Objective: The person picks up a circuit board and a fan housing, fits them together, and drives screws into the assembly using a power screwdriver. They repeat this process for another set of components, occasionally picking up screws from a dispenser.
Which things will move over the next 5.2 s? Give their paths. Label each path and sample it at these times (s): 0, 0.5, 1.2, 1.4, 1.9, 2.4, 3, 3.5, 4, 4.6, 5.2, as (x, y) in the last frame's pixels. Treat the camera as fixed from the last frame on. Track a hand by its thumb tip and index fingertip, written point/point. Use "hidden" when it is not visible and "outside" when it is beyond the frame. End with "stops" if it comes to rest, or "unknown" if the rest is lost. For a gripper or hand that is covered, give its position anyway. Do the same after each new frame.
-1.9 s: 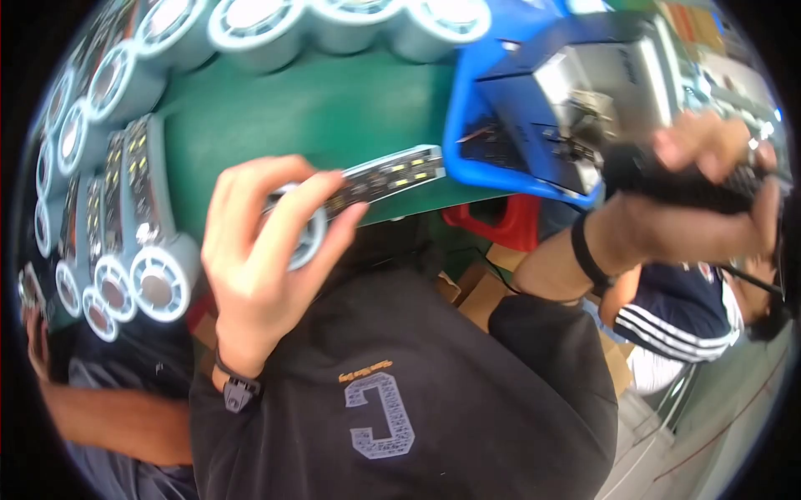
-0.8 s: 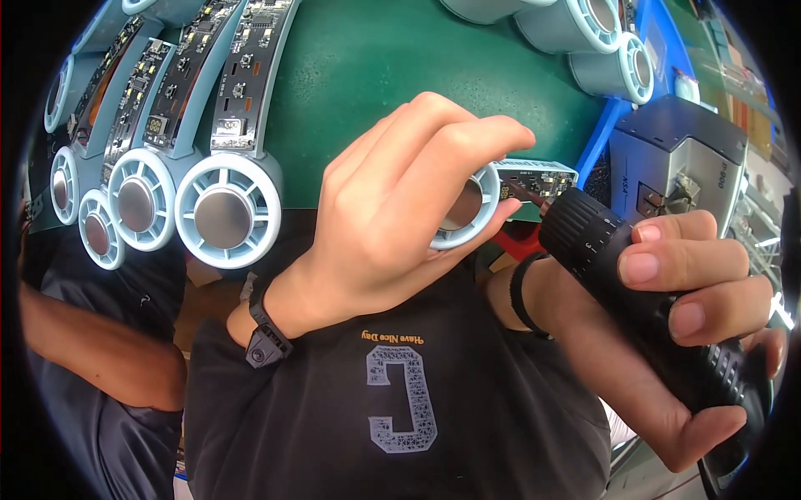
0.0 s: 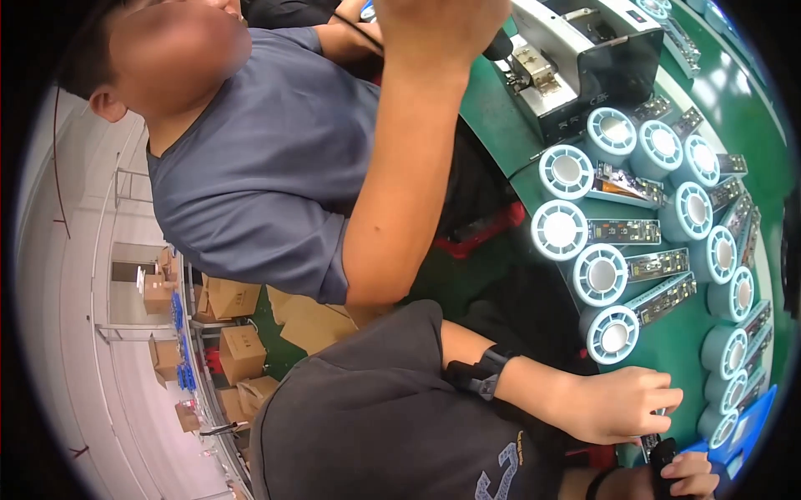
black power screwdriver: (666, 469) hidden hidden hidden hidden hidden outside (639, 489) outside outside outside
light blue fan housing with circuit board: (651, 431) (652, 432) (646, 423) (650, 428) (653, 432) (648, 421) (647, 411) (652, 410) (643, 426) (644, 406) (676, 356)
left hand: (628, 441)/(647, 424) (626, 440)/(641, 426) (629, 414)/(655, 409) (632, 419)/(658, 414) (634, 426)/(659, 420) (630, 415)/(654, 408) (623, 409)/(650, 403) (628, 406)/(650, 398) (616, 424)/(637, 417) (634, 396)/(654, 394) (674, 418)/(706, 431)

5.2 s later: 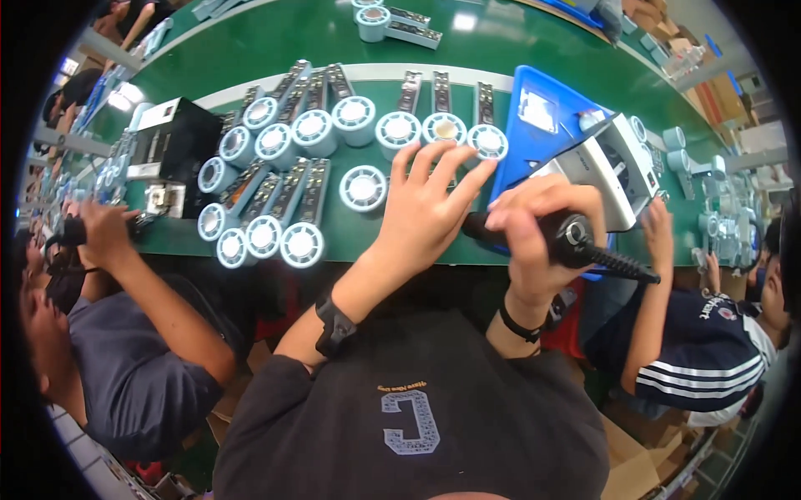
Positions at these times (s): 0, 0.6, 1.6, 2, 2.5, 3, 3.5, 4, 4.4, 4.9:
black power screwdriver: (544, 234) (529, 262) (613, 213) (552, 249) (524, 231) (558, 254) (628, 231) (565, 284) (574, 297) (559, 318)
light blue fan housing with circuit board: (487, 127) (486, 131) (427, 235) (424, 233) (429, 233) (426, 231) (429, 239) (430, 237) (430, 236) (407, 238)
left hand: (461, 199)/(488, 164) (495, 162)/(494, 148) (427, 257)/(431, 237) (432, 252)/(431, 236) (434, 255)/(437, 239) (428, 254)/(436, 240) (419, 258)/(433, 241) (428, 262)/(439, 242) (429, 263)/(441, 242) (411, 264)/(422, 246)
right hand: (513, 209)/(545, 189) (470, 273)/(503, 213) (697, 196)/(659, 166) (623, 260)/(594, 199) (577, 244)/(543, 191) (646, 266)/(597, 202) (678, 247)/(675, 211) (634, 272)/(612, 225) (655, 279)/(634, 231) (669, 302)/(650, 250)

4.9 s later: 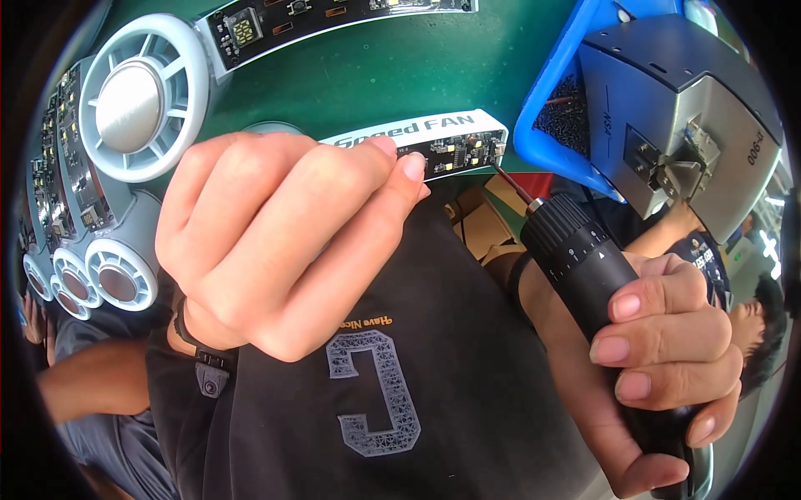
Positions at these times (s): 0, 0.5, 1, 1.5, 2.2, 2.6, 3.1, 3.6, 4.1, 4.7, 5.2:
black power screwdriver: (613, 319) (713, 346) (744, 299) (617, 382) (595, 376) (725, 360) (744, 283) (620, 337) (594, 358) (580, 454) (761, 379)
light blue fan housing with circuit board: (369, 150) (380, 147) (400, 149) (466, 172) (476, 165) (391, 159) (359, 153) (437, 157) (448, 157) (450, 144) (395, 70)
left hand: (374, 177)/(410, 161) (422, 170)/(464, 152) (408, 176)/(458, 165) (451, 162)/(431, 123) (449, 159)/(439, 144) (426, 171)/(428, 151) (396, 160)/(384, 143) (437, 181)/(432, 154) (452, 177)/(446, 150) (433, 166)/(454, 128) (380, 106)/(424, 52)

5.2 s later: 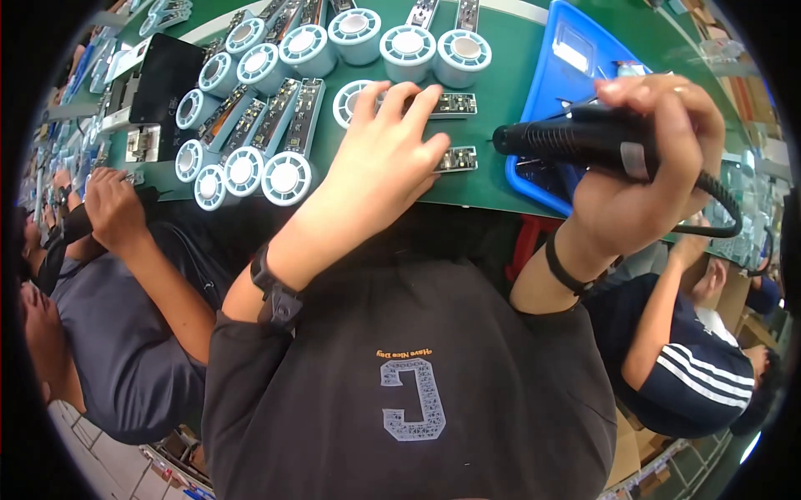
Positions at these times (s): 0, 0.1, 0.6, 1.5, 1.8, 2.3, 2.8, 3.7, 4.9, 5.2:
black power screwdriver: (595, 140) (603, 135) (618, 125) (589, 110) (593, 174) (691, 258) (673, 223) (597, 214) (633, 270) (605, 254)
light blue fan housing with circuit board: (407, 105) (411, 104) outside outside outside hidden hidden hidden hidden hidden
light blue fan housing with circuit board: (432, 160) (434, 148) outside outside outside hidden hidden hidden hidden hidden
light blue fan housing with circuit board: (463, 44) (463, 44) (463, 44) (470, 18) (468, 122) (439, 163) (441, 161) (437, 161) (438, 167) (443, 167)
right hand: (679, 119)/(668, 85) (673, 83)/(655, 71) (617, 51)/(620, 83) (572, 111)/(572, 55) (574, 202)/(558, 110) (718, 410)/(758, 261) (772, 311)/(731, 180) (710, 290)/(631, 148) (703, 352)/(683, 229) (685, 333)/(652, 214)

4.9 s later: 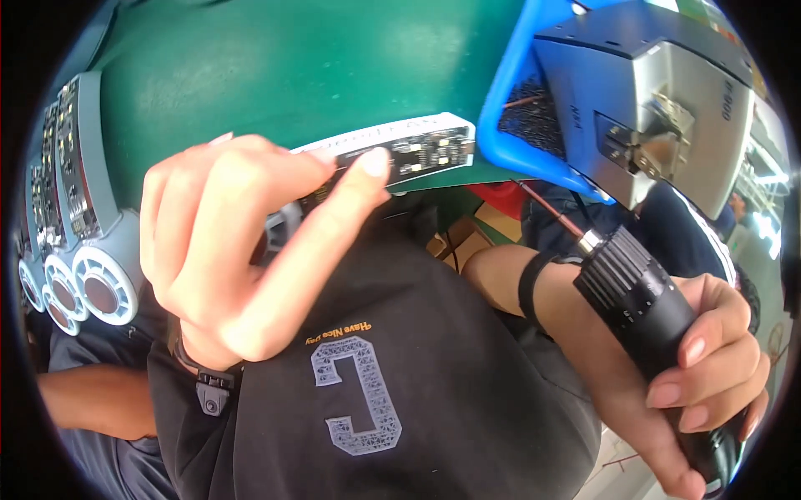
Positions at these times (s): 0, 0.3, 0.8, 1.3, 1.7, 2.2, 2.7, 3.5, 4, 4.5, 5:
black power screwdriver: (663, 344) (638, 316) (625, 311) (620, 309) (723, 275) (601, 404) (535, 373) (629, 350) (604, 346) (581, 328) (577, 342)
light blue fan housing with circuit board: (344, 169) (362, 170) (366, 169) (359, 165) (351, 169) (326, 193) (320, 200) (328, 191) (303, 192) (309, 196) (319, 198)
left hand: (328, 188)/(364, 159) (341, 190)/(377, 162) (348, 190)/(380, 165) (343, 191)/(378, 160) (334, 183)/(372, 160) (354, 174)/(277, 107) (356, 194)/(285, 138) (359, 223)/(335, 193) (339, 231)/(327, 213) (347, 196)/(254, 116) (350, 201)/(273, 138)
right hand: (685, 473)/(735, 401) (679, 468)/(725, 387) (669, 468)/(711, 377) (664, 466)/(701, 373) unknown

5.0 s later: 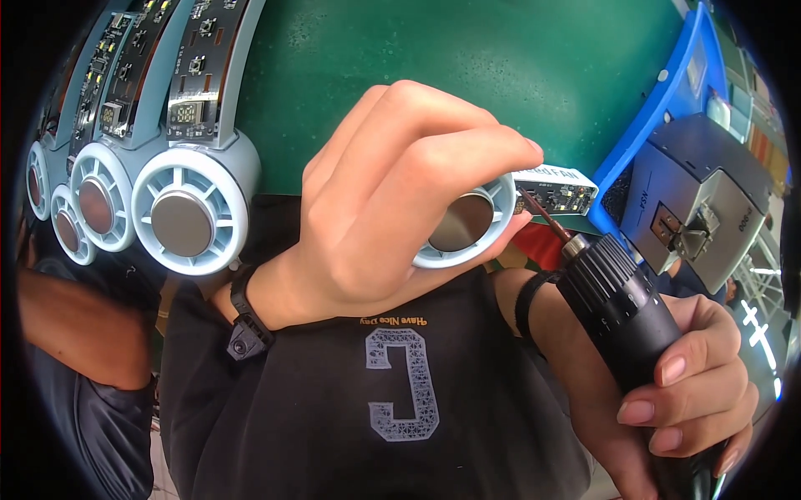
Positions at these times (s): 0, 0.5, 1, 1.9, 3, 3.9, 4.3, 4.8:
black power screwdriver: (638, 350) (642, 361) (637, 368) (643, 374) (611, 408) (649, 347) (657, 337) (643, 375)
light blue fan housing with circuit board: (511, 203) (514, 209) (512, 207) (508, 212) (506, 194) (517, 204) (528, 201) (475, 191)
left hand: (484, 208)/(523, 143) (492, 209)/(527, 158) (510, 235)/(520, 254) (493, 236)/(529, 268) (515, 275)/(519, 275) (494, 211)/(535, 142) (506, 202)/(540, 144) (458, 200)/(486, 140)
right hand: outside/(718, 437) outside/(703, 461) outside/(684, 452) outside/(705, 453) outside/(679, 485) outside/(696, 490) unknown

